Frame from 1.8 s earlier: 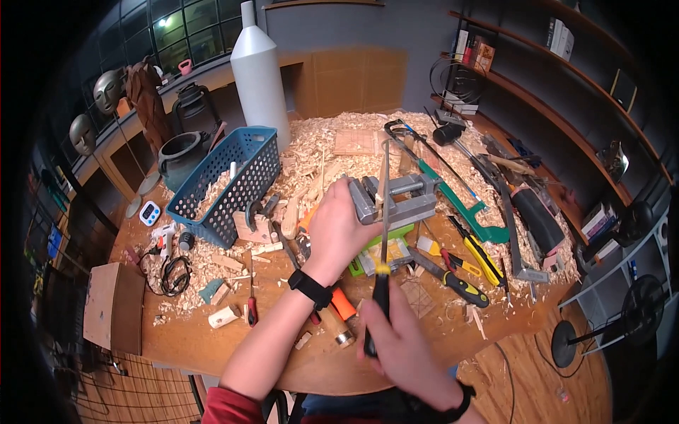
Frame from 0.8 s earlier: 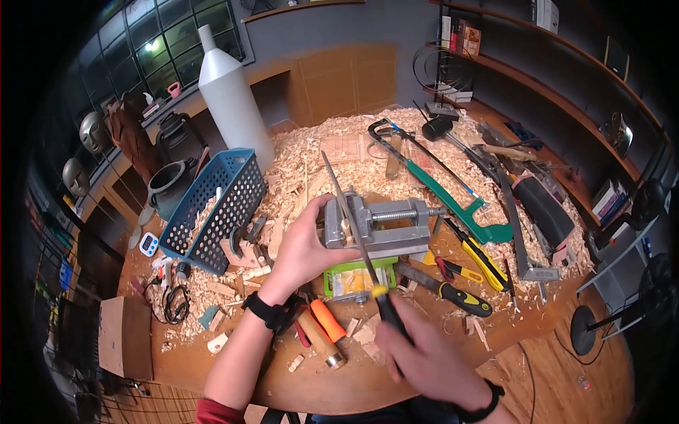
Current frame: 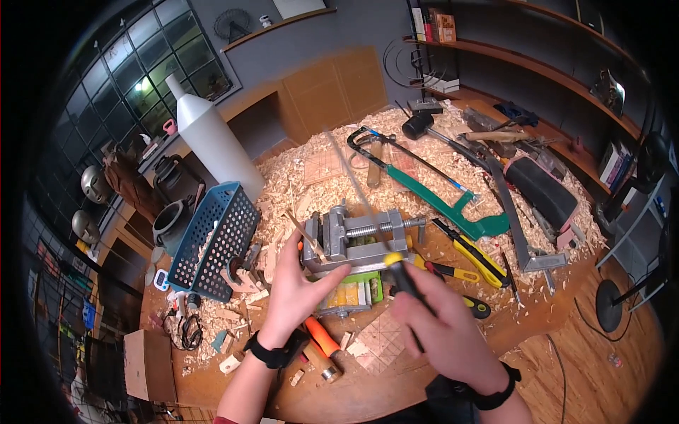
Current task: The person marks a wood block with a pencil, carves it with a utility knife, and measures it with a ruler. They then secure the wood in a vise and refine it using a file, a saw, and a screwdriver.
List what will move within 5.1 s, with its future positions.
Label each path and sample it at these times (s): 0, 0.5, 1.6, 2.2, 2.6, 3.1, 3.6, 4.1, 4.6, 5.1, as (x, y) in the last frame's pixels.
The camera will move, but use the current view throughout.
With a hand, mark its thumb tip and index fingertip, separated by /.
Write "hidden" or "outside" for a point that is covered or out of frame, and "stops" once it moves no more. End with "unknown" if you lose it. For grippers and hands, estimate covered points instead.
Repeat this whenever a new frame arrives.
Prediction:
metal file with black and yellow handle: (384, 244) (346, 286) (340, 313) (332, 290) (390, 276) (494, 262) (454, 266) (464, 267) (393, 277) (330, 232)
grey metal vise with green base: (355, 249) (356, 251) (357, 252) (356, 253) (357, 243) (359, 258) (360, 257) (351, 234) (323, 233) (323, 233)
small yellow and black brush: (443, 269) (443, 269) (443, 269) (443, 269) (443, 269) (443, 269) (443, 269) (443, 269) (443, 269) (465, 253)
left hand: (346, 273)/(304, 229) (331, 269)/(307, 218) (330, 268)/(304, 222) (334, 268)/(305, 222) (344, 258)/(305, 221) (336, 274)/(327, 203) (345, 287)/(356, 216) (360, 227)/(308, 176) (406, 335)/(396, 282) (341, 275)/(360, 253)
right hand: (396, 298)/(390, 275) (364, 357)/(360, 329) (351, 375)/(345, 353) (336, 334)/(333, 323) (394, 343)/(396, 304) (499, 329)/(485, 303) (461, 335)/(452, 309) (469, 336)/(458, 311) (386, 356)/(387, 328) (472, 276)/(478, 269)

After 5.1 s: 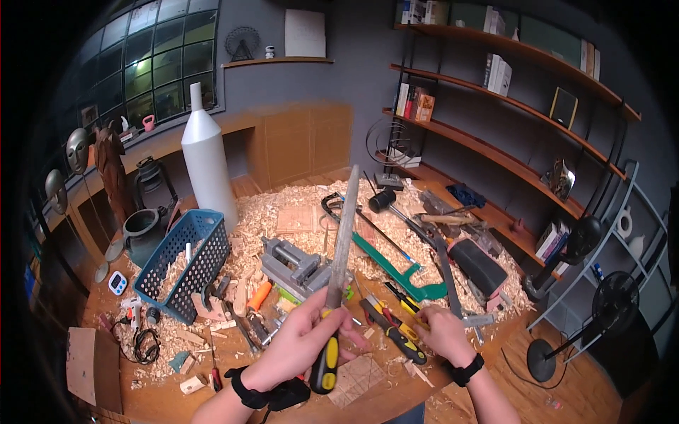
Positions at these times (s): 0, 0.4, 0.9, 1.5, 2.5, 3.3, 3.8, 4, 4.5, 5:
metal file with black and yellow handle: (336, 281) (248, 235) (249, 235) (250, 236) (212, 225) (214, 226) (211, 221) (216, 216) (227, 214) (227, 218)
small yellow and black brush: (412, 310) (390, 306) (369, 260) (365, 233) (313, 202) (313, 214) (352, 238) (386, 241) (360, 250) (359, 249)
left hand: (344, 312)/(354, 299) (255, 257)/(265, 246) (257, 249)/(266, 247) (259, 253)/(268, 242) (221, 238)/(231, 228) (222, 238)/(233, 233) (218, 237)/(229, 217) (221, 239)/(230, 225) (227, 240)/(233, 236) (231, 238)/(237, 227)
right hand: (417, 327)/(422, 322) (407, 320)/(415, 315) (388, 246)/(380, 256) (385, 215)/(379, 232) (299, 176)/(312, 187) (295, 198)/(312, 197) (353, 224)/(355, 227) (400, 227)/(399, 230) (375, 238)/(373, 238) (371, 236)/(369, 238)

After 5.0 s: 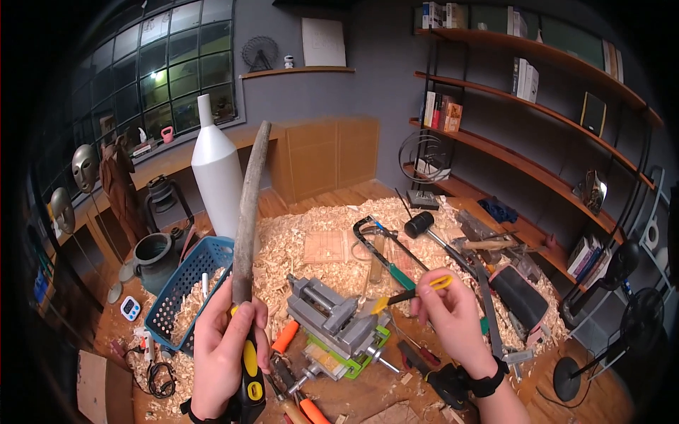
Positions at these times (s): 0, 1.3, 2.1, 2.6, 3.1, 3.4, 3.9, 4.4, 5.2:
metal file with black and yellow handle: (243, 273) (359, 347) (437, 363) (394, 364) (356, 361) (360, 363) (351, 348) (356, 357) (356, 365)
grey metal vise with green base: (333, 323) (333, 323) (351, 330) (333, 337) stops
small yellow and black brush: (403, 296) (433, 341) stops
left hand: (250, 302)/(256, 281) (368, 393)/(362, 358) (345, 352)/(356, 292) (351, 348)/(313, 308) (339, 346)/(317, 304) (342, 347)/(314, 319) (335, 346)/(320, 305) (341, 346)/(318, 309) (335, 343)/(320, 302)
right hand: (421, 287)/(418, 289) outside/(418, 395) (435, 415)/(437, 418) (406, 410)/(387, 397) (369, 404)/(349, 387) (363, 414)/(348, 400) (355, 390)/(341, 384) (353, 397)/(356, 406) (355, 411)/(350, 413)

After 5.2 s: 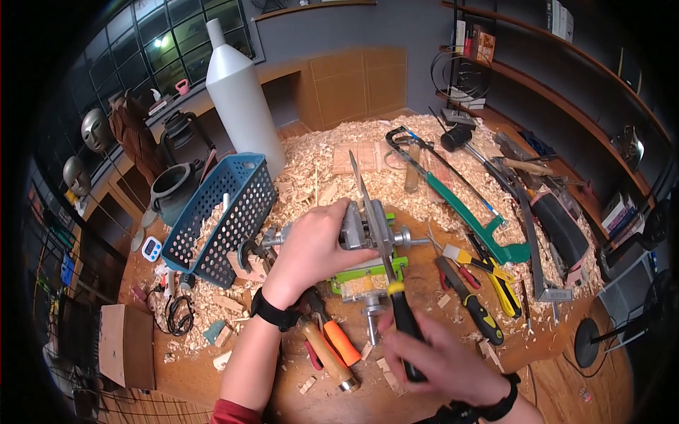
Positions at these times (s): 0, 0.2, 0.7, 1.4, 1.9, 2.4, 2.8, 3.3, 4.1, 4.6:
metal file with black and yellow handle: (389, 270) (379, 237) (383, 267) (405, 245) (422, 279) (389, 287) (389, 286) (395, 297) (405, 304) (373, 329)
grey metal vise with green base: (363, 242) (363, 239) (362, 242) (361, 246) (368, 251) (367, 254) (344, 262) (355, 272) stops
left hand: (365, 251)/(349, 204) (364, 249)/(347, 204) (365, 253)/(347, 208) (372, 254)/(345, 207) (386, 249)/(341, 233) (372, 252)/(335, 239) (306, 290)/(280, 251) (348, 339)/(323, 336) (357, 347)/(335, 343) (363, 348)/(339, 343)
right hand: (386, 333)/(379, 335) (371, 279)/(368, 291) (372, 326)/(368, 327) (401, 290)/(400, 299) (431, 332)/(424, 336) (403, 344)/(392, 342) (399, 334)/(385, 331) (412, 342)/(397, 340) (421, 364)/(415, 357) (369, 387)/(367, 386)

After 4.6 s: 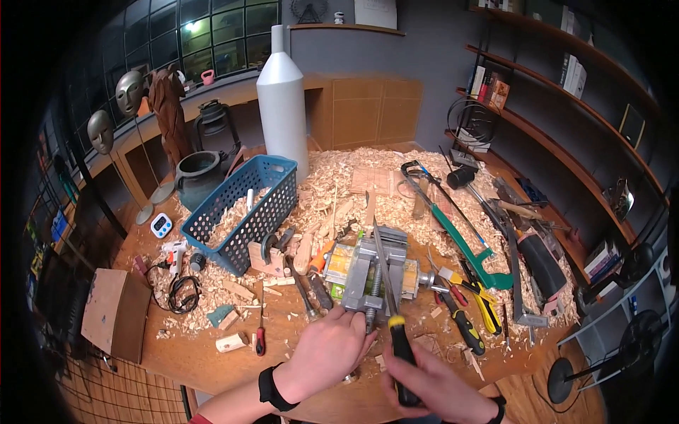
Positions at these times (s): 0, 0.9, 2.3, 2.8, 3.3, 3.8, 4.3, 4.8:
metal file with black and yellow handle: (393, 313) (377, 295) (480, 317) (452, 315) (457, 323) (459, 310) (504, 329) (534, 290)
grey metal vise with green base: (373, 273) (387, 263) (420, 267) (433, 276) (434, 278) (432, 277) stops
left hand: (373, 337)/(353, 331) (406, 327)/(399, 329) (431, 312)/(384, 242) (421, 335)/(402, 267) (409, 334)/(403, 262) (406, 335)/(405, 263) (410, 332)/(409, 266) (350, 301)/(361, 284)
right hand: (386, 360)/(381, 364) (363, 344)/(359, 356) (459, 373)/(450, 373) (433, 368)/(426, 370) (436, 381)/(428, 379) (436, 367)/(431, 365) (487, 396)/(479, 388) (529, 321)/(536, 319)

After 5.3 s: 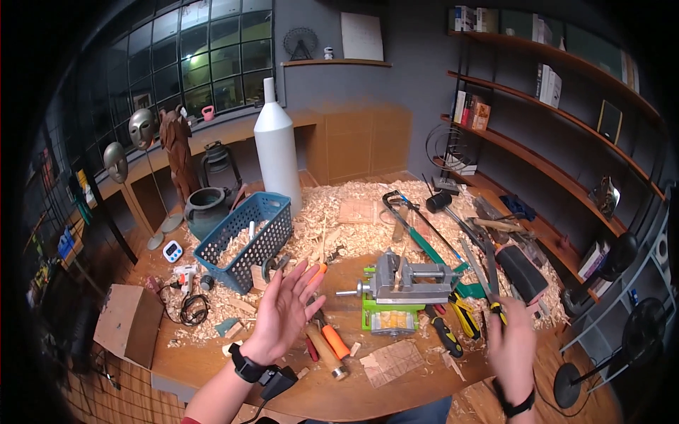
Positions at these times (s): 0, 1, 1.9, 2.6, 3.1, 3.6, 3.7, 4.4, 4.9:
metal file with black and yellow handle: (489, 297) (480, 275) stops
small yellow and black brush: (455, 290) (455, 290) (504, 266) (430, 237) (430, 212) (429, 193) (410, 179) (332, 209) (331, 215)
left hand: (278, 269)/(308, 263) (294, 271)/(306, 256) (379, 297)/(377, 261) (338, 236)/(338, 209) (329, 229)/(330, 205) (326, 225)/(324, 200) (322, 222)/(320, 197) (272, 201)/(272, 175) (273, 199)/(272, 175)
right hand: (492, 321)/(500, 301) (483, 305)/(478, 302) (529, 286)/(516, 283) (439, 233)/(435, 243) (440, 211)/(434, 221) (447, 198)/(439, 207) (445, 175)/(437, 184) (362, 206)/(376, 211) (366, 210)/(380, 213)

